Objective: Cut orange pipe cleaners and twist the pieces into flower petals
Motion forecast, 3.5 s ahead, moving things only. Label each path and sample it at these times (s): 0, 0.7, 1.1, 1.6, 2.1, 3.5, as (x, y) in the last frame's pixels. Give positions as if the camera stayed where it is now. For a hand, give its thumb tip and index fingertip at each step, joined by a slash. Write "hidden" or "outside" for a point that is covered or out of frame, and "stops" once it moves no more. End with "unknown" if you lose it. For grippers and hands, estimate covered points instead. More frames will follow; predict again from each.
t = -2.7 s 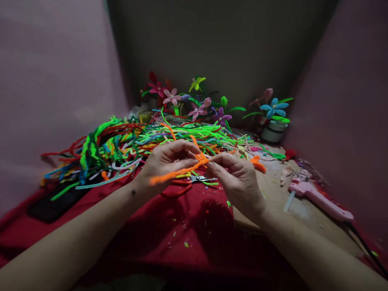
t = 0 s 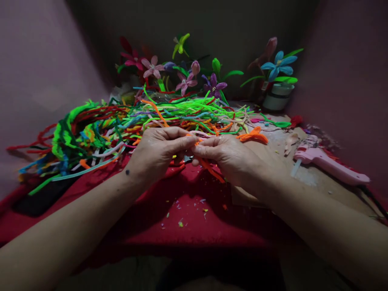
orange pipe cleaner petal: (198, 145) (192, 144) (202, 136) (203, 134) (210, 135) (199, 141)
left hand: (198, 140)/(197, 147) (195, 135)/(191, 145) (199, 130)/(196, 143) (208, 149)/(205, 161) (198, 147)/(202, 137) (196, 156)/(194, 160)
right hand: (188, 150)/(198, 164) (183, 148)/(191, 166) (197, 136)/(198, 143) (202, 131)/(204, 140) (209, 128)/(216, 133) (201, 147)/(201, 157)

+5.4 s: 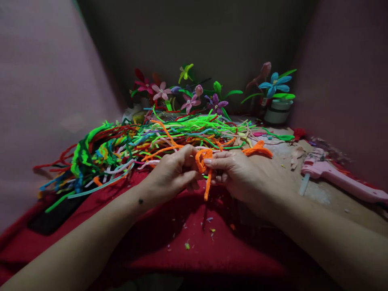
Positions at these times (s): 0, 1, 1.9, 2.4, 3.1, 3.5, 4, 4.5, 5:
orange pipe cleaner petal: (204, 159) (204, 164) (198, 148) (201, 150) (205, 154) (208, 158) (207, 155) (204, 161) (201, 152)
left hand: (206, 176)/(205, 165) (205, 168)/(201, 178) (199, 162)/(193, 162) (200, 164)/(200, 162) (202, 164)/(205, 162) (199, 167)/(199, 171) (193, 162)/(195, 164) (206, 168)/(202, 175) (204, 165)/(196, 160)
right hand: (205, 163)/(207, 166) (206, 152)/(209, 160) (205, 151)/(209, 156) (204, 159)/(206, 160) (209, 144)/(207, 156) (210, 145)/(213, 158) (207, 147)/(209, 157) (205, 153)/(207, 156) (201, 156)/(195, 160)

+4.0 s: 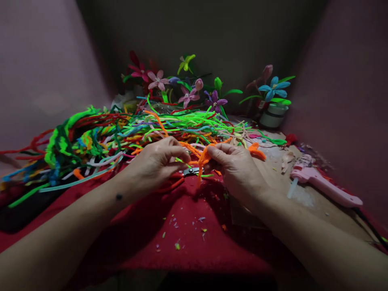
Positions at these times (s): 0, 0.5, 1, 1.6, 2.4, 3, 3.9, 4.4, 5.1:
orange pipe cleaner petal: (204, 156) (201, 161) (199, 152) (196, 167) (193, 166) (194, 158) (196, 163) (197, 164) (194, 156)
left hand: (189, 162)/(190, 163) (202, 169)/(197, 176) (200, 166)/(192, 160) (198, 162)/(196, 169) (198, 156)/(191, 166) (203, 163)/(196, 167) (199, 159)/(195, 165) (202, 159)/(193, 170) (198, 147)/(198, 153)
right hand: (205, 148)/(206, 157) (203, 154)/(205, 157) (198, 157)/(191, 161) (186, 170)/(196, 188) (188, 169)/(193, 170) (197, 164)/(196, 172) (190, 173)/(195, 185) (192, 174)/(198, 184) (191, 166)/(198, 174)

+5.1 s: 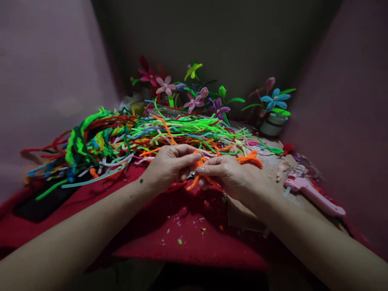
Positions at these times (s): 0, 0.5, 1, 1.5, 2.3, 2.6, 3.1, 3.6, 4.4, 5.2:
orange pipe cleaner petal: (199, 162) (193, 167) (206, 157) (209, 152) (218, 160) (219, 160) (219, 159) (225, 154) (238, 147) (233, 150)
red and yellow handled scissors: (190, 175) (190, 175) (190, 175) (190, 175) (190, 175) (190, 175) (190, 175) (190, 175) (185, 161) (186, 162)
left hand: (203, 156)/(202, 159) (199, 157)/(191, 168) (195, 169)/(196, 175) (199, 163)/(198, 171) (200, 169)/(201, 173) (200, 168)/(198, 176) (202, 168)/(201, 173) (175, 178)/(178, 178) (170, 166)/(182, 155) (170, 165)/(179, 154)
right hand: (196, 172)/(202, 179) (189, 175)/(195, 184) (201, 161)/(207, 171) (204, 155)/(210, 164) (203, 164)/(207, 170) (204, 165)/(205, 170) (204, 164)/(207, 173) (210, 158)/(212, 165) (223, 147)/(223, 154) (220, 150)/(219, 159)

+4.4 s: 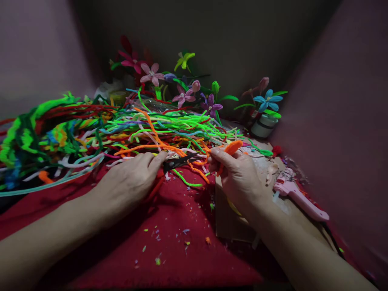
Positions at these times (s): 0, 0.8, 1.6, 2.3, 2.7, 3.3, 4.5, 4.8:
orange pipe cleaner petal: (230, 150) (225, 153) (222, 156) (220, 155) (225, 152) (215, 156) (216, 160) (218, 159)
red and yellow handled scissors: (169, 164) (170, 165) (170, 168) (171, 171) (164, 166) hidden (172, 195) (172, 195)
left hand: (151, 170)/(167, 156) (150, 169)/(164, 155) (151, 174)/(165, 160) (151, 176)/(165, 163) (148, 177)/(159, 166) unknown
right hand: (213, 150)/(214, 158) (210, 153)/(209, 163) (205, 157)/(207, 163) (202, 158)/(204, 165) (208, 153)/(208, 159) (214, 150)/(210, 149) (211, 149)/(205, 163) (209, 155)/(207, 163)

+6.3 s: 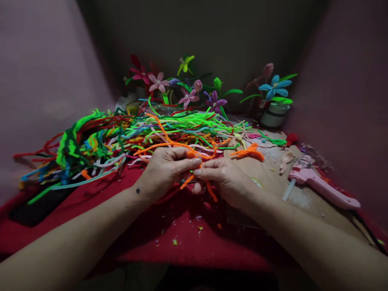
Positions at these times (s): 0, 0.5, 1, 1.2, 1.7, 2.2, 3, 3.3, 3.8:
orange pipe cleaner petal: (196, 164) (193, 163) (194, 161) (194, 163) (194, 164) (195, 167) (194, 162) (192, 161) (192, 155)
left hand: (202, 162)/(199, 167) (199, 159)/(197, 165) (197, 165)/(196, 161) (200, 167)/(198, 164) (199, 168)/(199, 165) (197, 166)/(194, 168) (196, 151)/(191, 159) (195, 151)/(189, 159) (198, 156)/(191, 169)
right hand: (194, 174)/(198, 185) (195, 171)/(196, 182) (201, 171)/(205, 184) (201, 171)/(205, 184) (202, 172)/(205, 186) (199, 174)/(206, 189) (195, 171)/(199, 185) (195, 169)/(194, 179) (193, 164)/(194, 178)

